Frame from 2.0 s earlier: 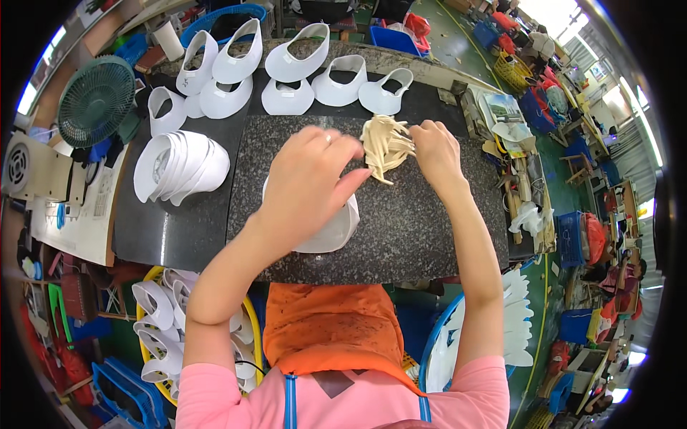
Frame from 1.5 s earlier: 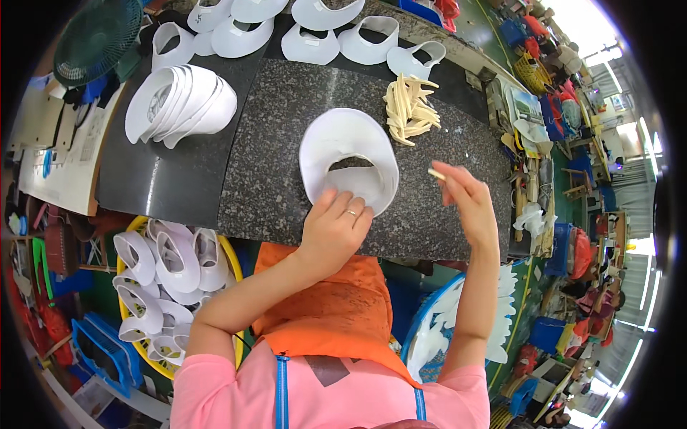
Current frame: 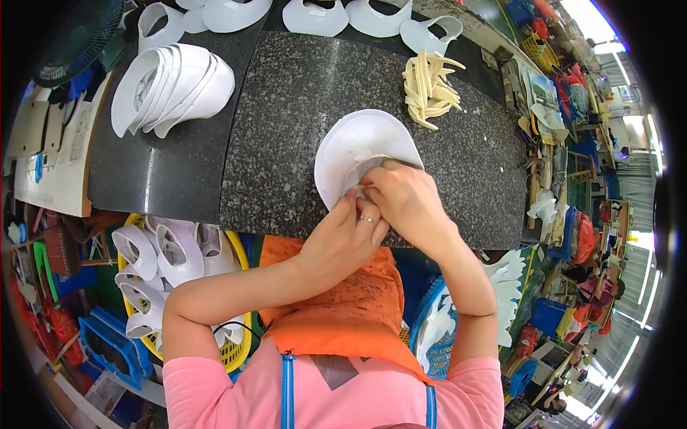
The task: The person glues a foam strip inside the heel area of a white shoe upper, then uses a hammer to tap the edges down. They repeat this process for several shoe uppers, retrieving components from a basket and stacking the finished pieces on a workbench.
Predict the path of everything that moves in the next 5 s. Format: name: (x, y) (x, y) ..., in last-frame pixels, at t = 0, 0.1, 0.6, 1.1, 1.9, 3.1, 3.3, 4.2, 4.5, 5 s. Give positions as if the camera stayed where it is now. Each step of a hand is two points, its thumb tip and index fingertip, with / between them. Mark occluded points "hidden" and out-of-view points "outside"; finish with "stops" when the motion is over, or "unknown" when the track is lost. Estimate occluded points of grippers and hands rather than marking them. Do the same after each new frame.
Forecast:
white shoe upper: (365, 157) (374, 162) (387, 153) (398, 151) (402, 160) (390, 171) (394, 168) (367, 181) (326, 169) (316, 177)
beige foam strip: (360, 190) (366, 191) (384, 175) (391, 173) (392, 175) hidden hidden hidden hidden hidden
left hand: (363, 228)/(372, 206) (364, 229)/(370, 211) (374, 219)/(380, 199) (380, 219)/(381, 199) (381, 223)/(383, 205) (358, 227)/(364, 209) (363, 222)/(376, 201) (305, 226)/(332, 205) (291, 235)/(304, 213) (283, 228)/(295, 211)
right hand: (376, 192)/(381, 191) (380, 191)/(386, 193) (390, 184)/(398, 183) (411, 187)/(412, 179) (414, 188)/(408, 169) (388, 215)/(383, 201) (396, 209)/(389, 197) (356, 222)/(358, 214) (325, 207)/(330, 198) (331, 195)/(325, 187)

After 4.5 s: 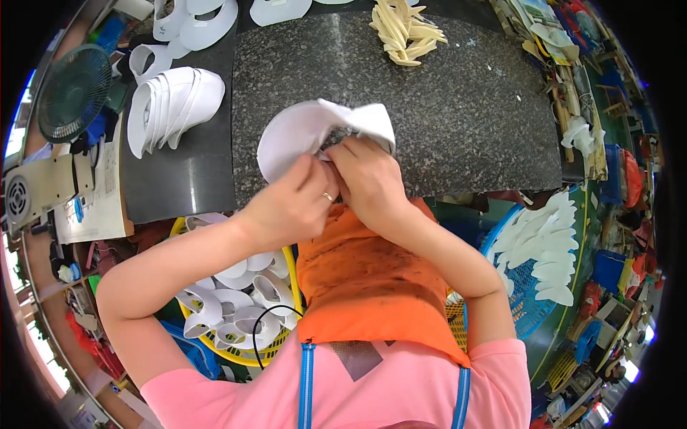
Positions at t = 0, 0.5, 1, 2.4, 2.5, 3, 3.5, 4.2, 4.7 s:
white shoe upper: (324, 135) (318, 145) (312, 146) (341, 133) (354, 131) (358, 129) (349, 123) (350, 126) (348, 131)
left hand: (306, 206)/(314, 182) (299, 201)/(307, 182) (292, 195)/(309, 173) (313, 190)/(326, 172) (322, 188)/(333, 174) (357, 187)/(376, 171) (346, 164)/(346, 159) (339, 188)/(356, 162) (330, 190)/(340, 178)
right hand: (335, 172)/(337, 162) (339, 159)/(332, 153) (330, 184)/(328, 172) (371, 158)/(369, 151) (374, 160)/(371, 151) (393, 182)/(379, 175) (376, 161)/(372, 145) (377, 163)/(367, 154) (372, 179)/(364, 160)

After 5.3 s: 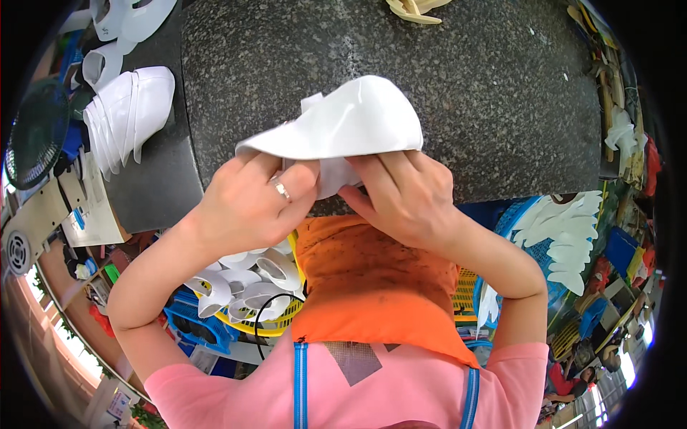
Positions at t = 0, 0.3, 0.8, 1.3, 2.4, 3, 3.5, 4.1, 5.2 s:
white shoe upper: (338, 131) (334, 131) (339, 111) (335, 84) (327, 118) (306, 112) (284, 84) (279, 118) (296, 140)
left hand: (296, 185)/(306, 168) (290, 191)/(305, 168) (279, 214)/(298, 192) (307, 154)/(317, 141) (275, 183)/(281, 161) (267, 148)/(262, 140) (242, 137)/(242, 128) (246, 162)/(250, 142) (267, 192)/(269, 170)
right hand: (358, 185)/(355, 158) (358, 188)/(343, 165) (396, 181)/(387, 154) (364, 121)/(358, 113) (335, 168)/(331, 152) (324, 151)/(320, 148) (280, 129)/(285, 129) (289, 165)/(290, 159) (356, 186)/(346, 170)

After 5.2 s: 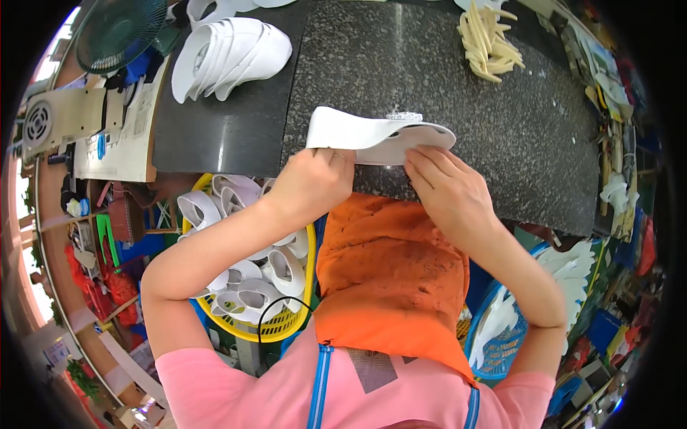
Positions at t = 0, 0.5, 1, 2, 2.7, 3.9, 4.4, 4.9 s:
white shoe upper: (378, 135) (325, 108) (331, 113) (381, 117) (385, 113) (405, 133) (397, 120) (377, 109)
left hand: (332, 172)/(342, 154) (284, 170)/(300, 143) (298, 181)/(309, 161) (318, 173)/(328, 153) (349, 156)/(359, 141) (404, 160)/(392, 115) (379, 198)/(390, 145) (344, 160)/(354, 145)
right hand: (416, 184)/(412, 169) (348, 156)/(341, 148) (357, 151)/(345, 144) (382, 174)/(368, 158) (394, 184)/(379, 147) (410, 113)/(388, 92) (428, 166)/(426, 154) (369, 169)/(377, 164)

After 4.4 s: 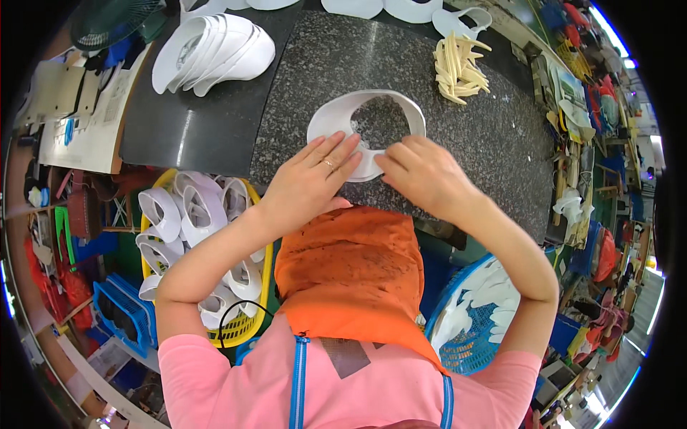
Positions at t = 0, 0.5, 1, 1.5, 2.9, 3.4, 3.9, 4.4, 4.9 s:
white shoe upper: (366, 131) (347, 119) (353, 110) (355, 119) (356, 106) (379, 121) (379, 122) (367, 142) (390, 112)
left hand: (342, 203)/(357, 154) (310, 166)/(321, 152) (317, 142)/(315, 134) (330, 193)/(350, 141) (342, 156)/(359, 133) (376, 168)/(385, 158) (378, 164)/(380, 156) (351, 184)/(378, 161) (361, 175)/(386, 154)
right hand: (391, 176)/(391, 165) (333, 176)/(341, 171) (331, 148)/(336, 144) (343, 179)/(348, 172) (358, 138)/(356, 128) (383, 169)/(390, 163) (386, 170)/(392, 166) (380, 191)/(388, 171) (408, 170)/(411, 166)

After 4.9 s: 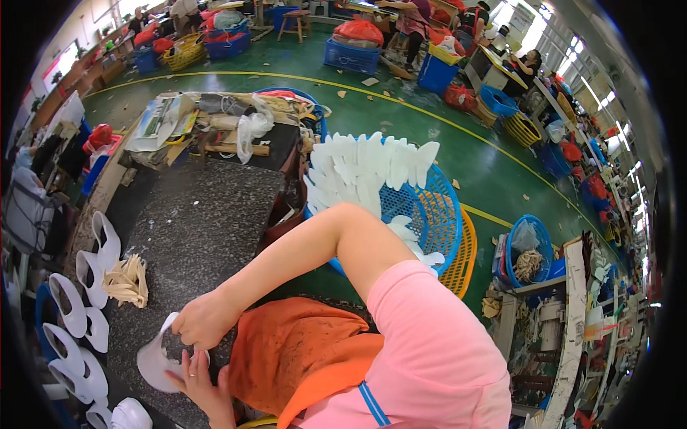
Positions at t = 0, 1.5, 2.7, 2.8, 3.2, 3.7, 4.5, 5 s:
white shoe upper: (163, 354) (228, 400) (162, 381) (161, 380) (154, 376) (152, 373) (186, 372) (212, 356)
left hand: (216, 372)/(196, 356) (212, 419)/(208, 396) (192, 386)/(176, 380) (192, 385)/(177, 380) (189, 389)/(171, 384) (160, 404)/(164, 393) (175, 399)/(187, 402) (211, 374)/(209, 357)
right hand: (205, 344)/(203, 339) (203, 419)/(212, 397) (144, 357)/(172, 363) (147, 356)/(177, 359) (142, 357)/(165, 353) (148, 334)/(154, 352) (156, 355)/(162, 355) (164, 342)/(170, 326)

